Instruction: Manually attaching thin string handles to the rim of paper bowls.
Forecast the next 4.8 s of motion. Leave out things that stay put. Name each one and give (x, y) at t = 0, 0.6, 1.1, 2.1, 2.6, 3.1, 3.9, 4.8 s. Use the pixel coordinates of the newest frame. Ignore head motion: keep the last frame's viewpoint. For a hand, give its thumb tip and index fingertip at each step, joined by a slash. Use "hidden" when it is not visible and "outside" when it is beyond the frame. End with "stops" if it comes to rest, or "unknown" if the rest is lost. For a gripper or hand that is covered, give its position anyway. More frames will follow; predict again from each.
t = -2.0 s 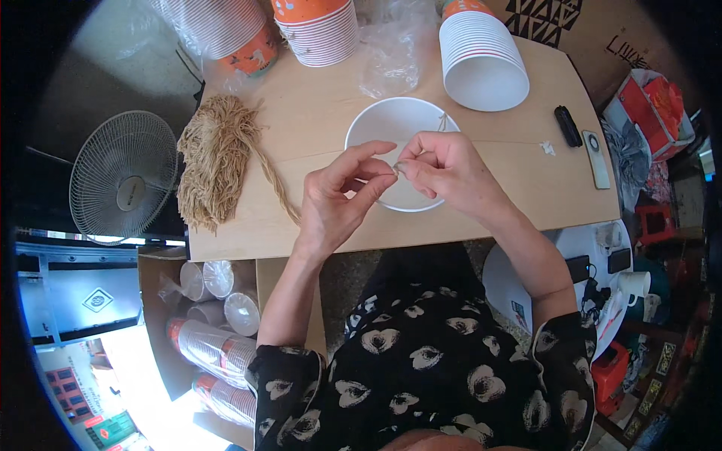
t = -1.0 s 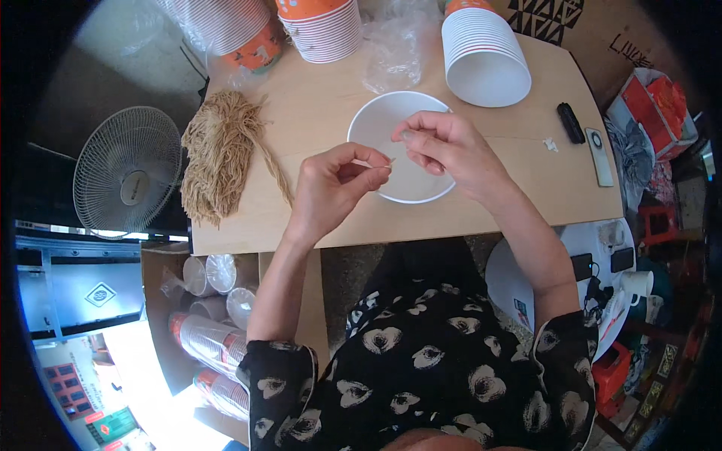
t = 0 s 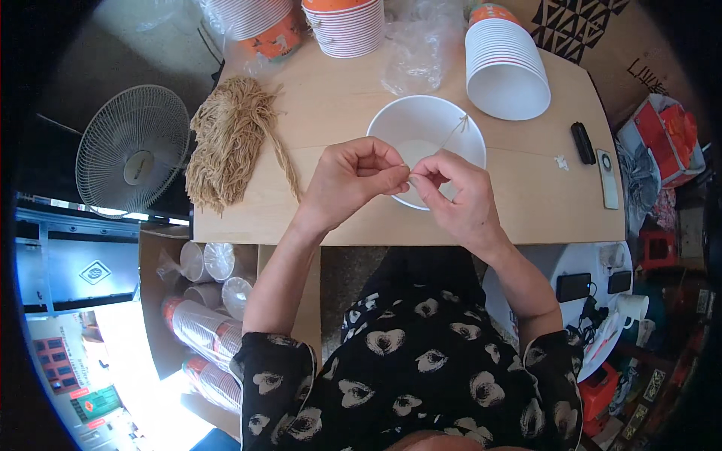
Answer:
right hand: (416, 180)/(420, 174) (416, 176)/(414, 174) (419, 169)/(416, 172) (410, 173)/(406, 167) (411, 177)/(412, 175) (418, 171)/(416, 171) (412, 174)/(411, 178) (423, 158)/(416, 168)

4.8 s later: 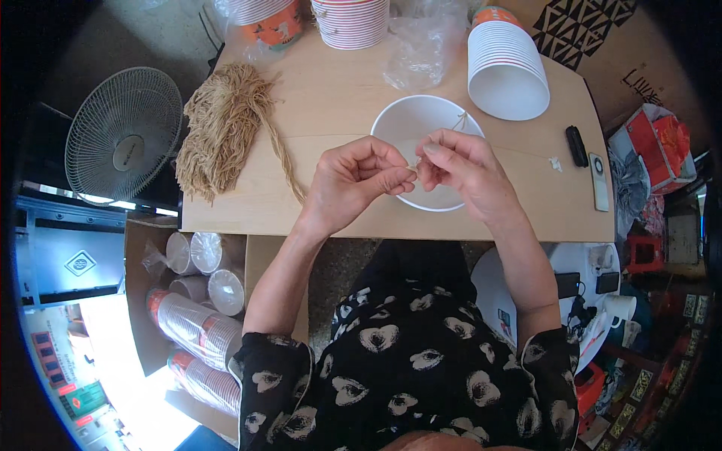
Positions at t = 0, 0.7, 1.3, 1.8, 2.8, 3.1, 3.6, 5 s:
orange patterned paper bowl: (429, 142) (429, 142) (429, 142) (426, 167) (375, 97) outside outside outside
thin twine string: (415, 166) (419, 162) (459, 145) (456, 138) (473, 60) hidden hidden hidden
left hand: (403, 173)/(403, 166) (405, 172)/(408, 161) (398, 189)/(396, 186) (393, 154)/(385, 122) (310, 136)/(336, 102) outside outside (420, 172)/(418, 151)
right hand: (429, 149)/(421, 159) (426, 148)/(424, 153) (457, 173)/(454, 175) (441, 117)/(436, 113) (461, 71)/(451, 51) outside (525, 37)/(520, 25) (479, 235)/(518, 151)

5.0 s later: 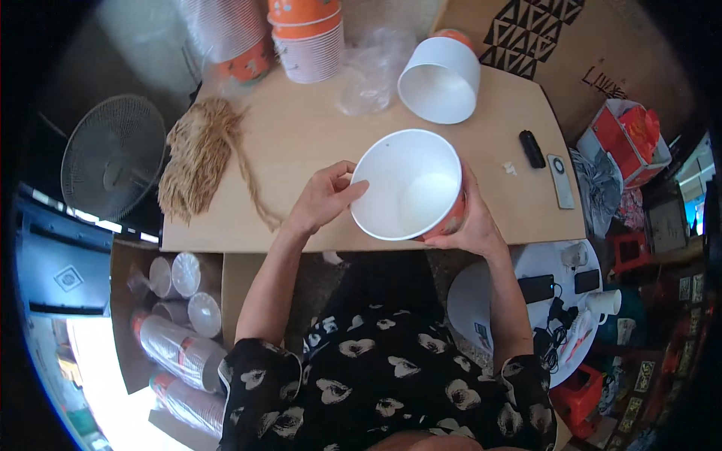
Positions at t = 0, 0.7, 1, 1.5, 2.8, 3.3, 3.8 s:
orange patterned paper bowl: (408, 186) (381, 166) (371, 158) stops
thin twine string: hidden hidden hidden (237, 192) (413, 293) (391, 283) (392, 280)
left hand: (362, 188)/(362, 170) (262, 205)/(263, 200) (240, 180)/(238, 183) (234, 193)/(238, 197) (396, 317)/(399, 307) (349, 237)/(367, 264) (363, 242)/(361, 254)
right hand: (425, 242)/(454, 156) (380, 207)/(426, 165) (371, 207)/(413, 173) (383, 244)/(389, 228) (401, 240)/(390, 249) (390, 251)/(381, 249) (390, 255)/(386, 252)

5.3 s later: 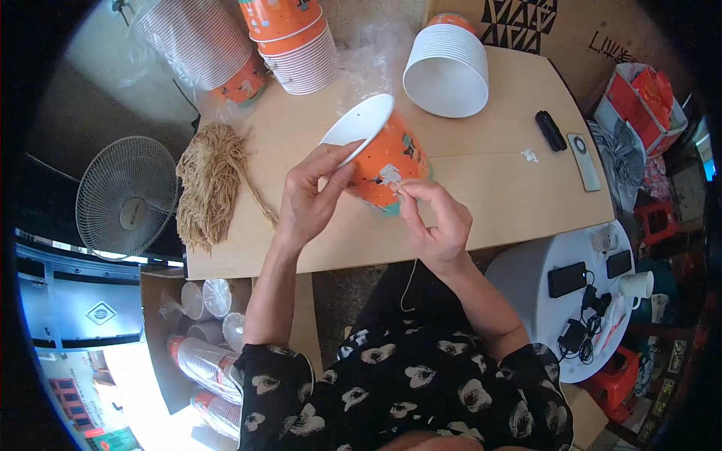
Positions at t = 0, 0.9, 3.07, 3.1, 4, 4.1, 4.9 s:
orange patterned paper bowl: (378, 154) (365, 162) (379, 167) (379, 167) (363, 163) (350, 164) (361, 171)
thin twine string: (414, 262) (411, 266) (413, 244) (413, 243) (431, 193) (419, 186) (458, 196)
left hand: (352, 169)/(361, 146) (301, 141)/(329, 134) (408, 200)/(415, 192) (408, 200)/(415, 194) (405, 212)/(402, 192) (393, 211)/(394, 188) (446, 184)/(446, 185)
right hand: (401, 194)/(408, 189) (393, 188)/(398, 184) (429, 208)/(429, 200) (429, 209)/(429, 201) (439, 186)/(437, 179) (433, 180)/(432, 174) (471, 203)/(459, 173)

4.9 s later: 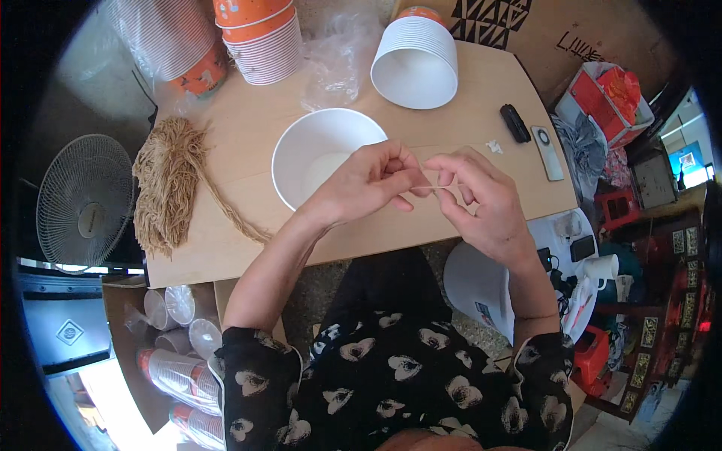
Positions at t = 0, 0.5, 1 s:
thin twine string: (431, 187) (431, 185) (426, 170)
left hand: (419, 176)/(418, 176) (420, 185)/(420, 186) (406, 190)/(414, 178)
right hand: (444, 194)/(434, 165) (445, 191)/(441, 176) (432, 172)/(431, 168)

